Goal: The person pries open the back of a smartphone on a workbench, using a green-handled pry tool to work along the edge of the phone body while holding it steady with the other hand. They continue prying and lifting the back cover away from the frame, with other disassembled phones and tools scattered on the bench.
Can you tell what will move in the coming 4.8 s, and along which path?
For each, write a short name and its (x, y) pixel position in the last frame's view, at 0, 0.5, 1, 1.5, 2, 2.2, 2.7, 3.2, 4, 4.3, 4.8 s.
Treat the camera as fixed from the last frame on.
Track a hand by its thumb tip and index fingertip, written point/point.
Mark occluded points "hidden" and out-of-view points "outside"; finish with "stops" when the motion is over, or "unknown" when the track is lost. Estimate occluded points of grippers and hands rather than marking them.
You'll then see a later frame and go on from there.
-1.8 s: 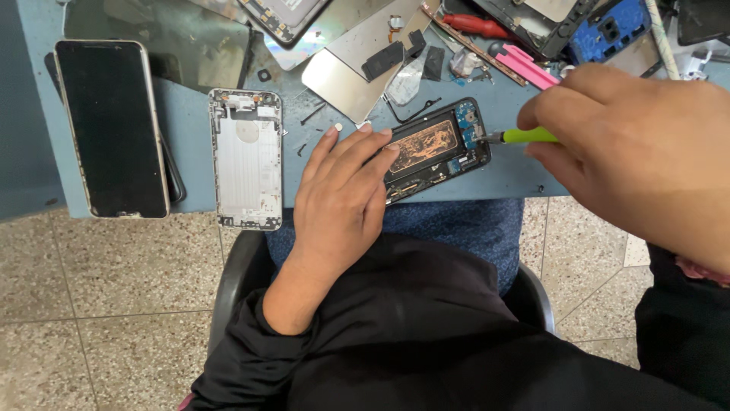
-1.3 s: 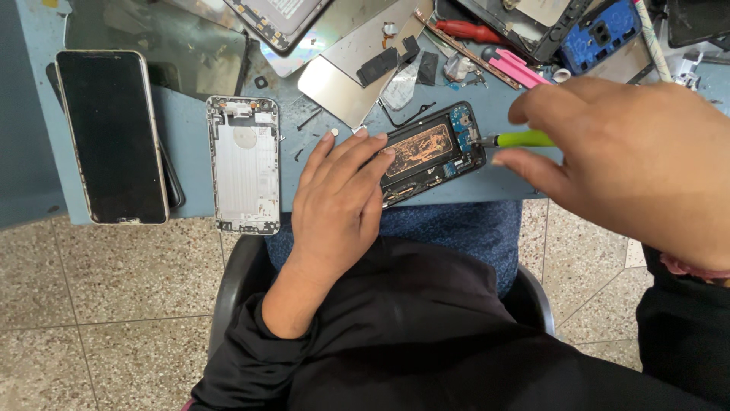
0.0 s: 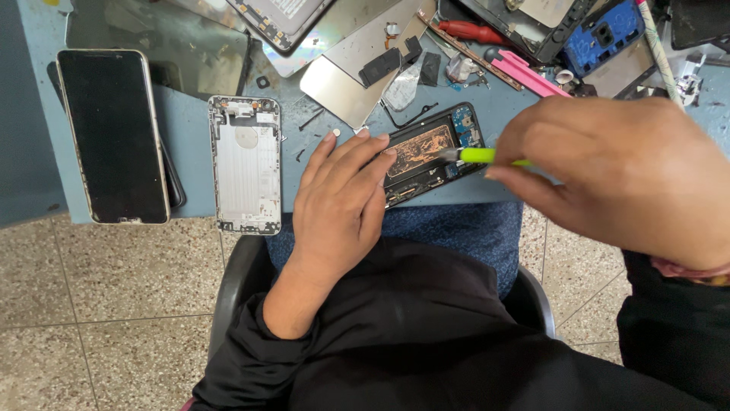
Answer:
green-handled screwdriver: (488, 155) (449, 177) (519, 168) (580, 133) (554, 119) (554, 118) (548, 114) (541, 125) (538, 118) (542, 113) (544, 123)
left hand: (378, 181)/(390, 154) (397, 182)/(395, 166) stops
right hand: (500, 180)/(517, 161) (463, 204)/(471, 184) (507, 198)/(543, 146) (566, 156)/(600, 114) (538, 129)/(565, 98) (533, 128)/(564, 96) (524, 124)/(555, 94) (530, 148)/(526, 103) (521, 148)/(533, 102) (525, 132)/(529, 89) (526, 147)/(536, 119)

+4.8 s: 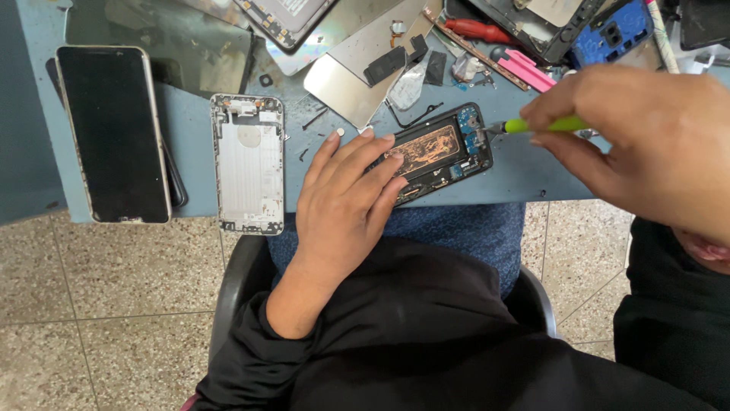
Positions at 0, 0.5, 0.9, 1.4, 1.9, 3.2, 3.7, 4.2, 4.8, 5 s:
green-handled screwdriver: (550, 123) (551, 126) (547, 115) (541, 124) (508, 126) (471, 170) (459, 184) (465, 166) (563, 113) (550, 104)
right hand: (531, 148)/(542, 120) (532, 144)/(534, 116) (530, 136)/(539, 103) (527, 139)/(526, 120) (528, 140)/(529, 122) (488, 199)/(492, 190) (469, 221)/(466, 208) (488, 187)/(492, 176) (542, 126)/(602, 70) (533, 112)/(582, 71)

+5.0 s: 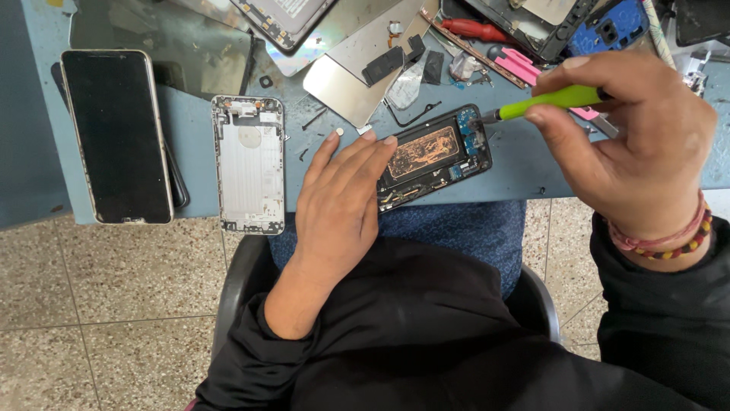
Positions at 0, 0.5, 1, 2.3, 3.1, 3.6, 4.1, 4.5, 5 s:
right hand: (531, 110)/(578, 67) (538, 105)/(567, 69) (532, 106)/(558, 71) (514, 115)/(531, 51) (516, 127)/(523, 90) (514, 123)/(545, 77) (523, 117)/(542, 73) (519, 121)/(537, 81) (525, 129)/(536, 95)

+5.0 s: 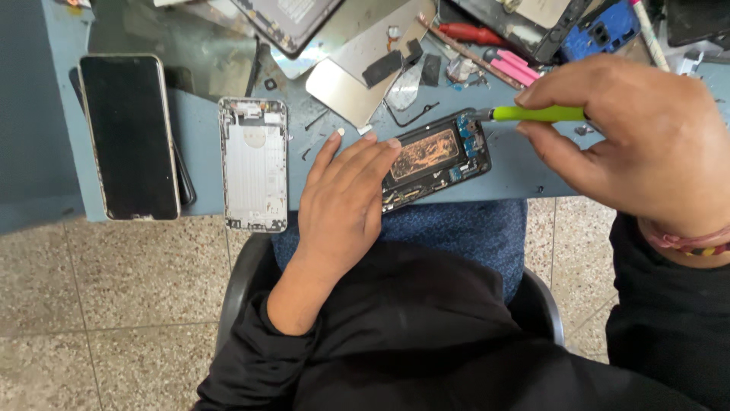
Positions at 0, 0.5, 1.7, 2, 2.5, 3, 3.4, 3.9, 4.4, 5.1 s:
green-handled screwdriver: (541, 113) (555, 116) (545, 115) (545, 114) (541, 111) (538, 110) (553, 120) (609, 127) (608, 139) (597, 176)
right hand: (521, 129)/(530, 94) (537, 124)/(589, 56) (533, 119)/(587, 51) (531, 118)/(580, 45) (527, 122)/(559, 54) (524, 130)/(546, 72) (542, 135)/(597, 73) (624, 132)/(637, 120) (619, 136)/(632, 135) (610, 169)/(602, 165)

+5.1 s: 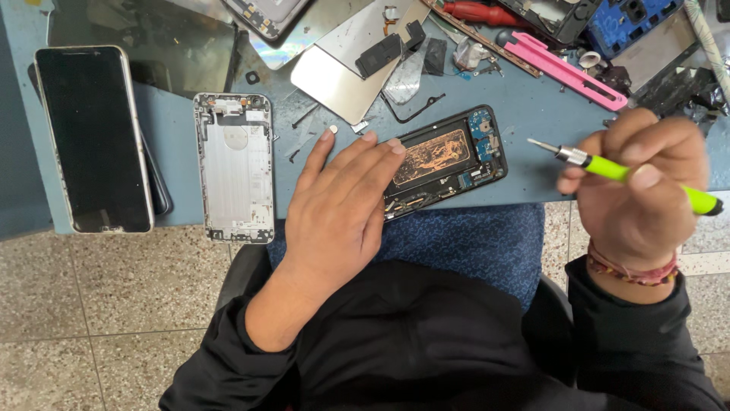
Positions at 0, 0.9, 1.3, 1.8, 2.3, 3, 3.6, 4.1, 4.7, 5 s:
green-handled screwdriver: (625, 175) (560, 214) (580, 213) (525, 199) (504, 180) (505, 180) (494, 178) (521, 190) (541, 189) (587, 199)
right hand: (641, 167)/(632, 163) (521, 215)/(542, 209) (540, 202)/(559, 200) (502, 212)/(476, 196) (465, 212)/(457, 188) (479, 197)/(478, 179) (470, 204)/(465, 185) (480, 186)/(483, 172) (499, 188)/(508, 174) (538, 182)/(557, 174)

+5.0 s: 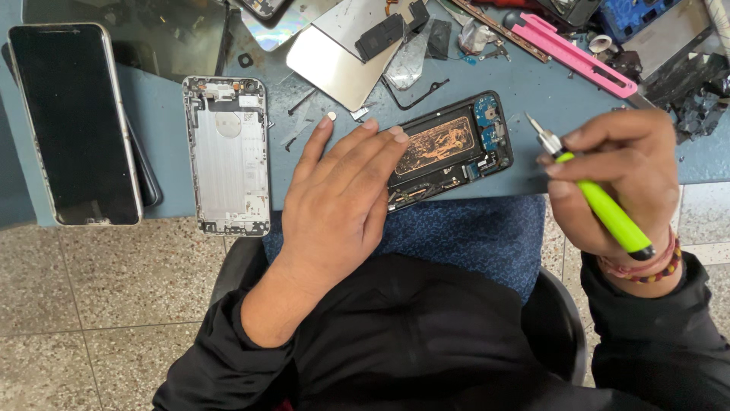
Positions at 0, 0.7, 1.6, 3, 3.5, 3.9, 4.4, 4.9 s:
green-handled screwdriver: (591, 191) (584, 206) (554, 220) (590, 221) (588, 191) (534, 166) (565, 166) (573, 157)
small blue circuit board: (489, 122) (489, 122) (489, 122) (489, 122) (489, 122) (490, 121) (507, 135) (502, 129)
right hand: (541, 173)/(561, 165) (542, 189)/(566, 189) (515, 201)/(533, 210) (548, 191)/(571, 197) (553, 148)/(558, 129) (487, 151)/(506, 114) (512, 147)/(532, 136) (525, 147)/(546, 130)

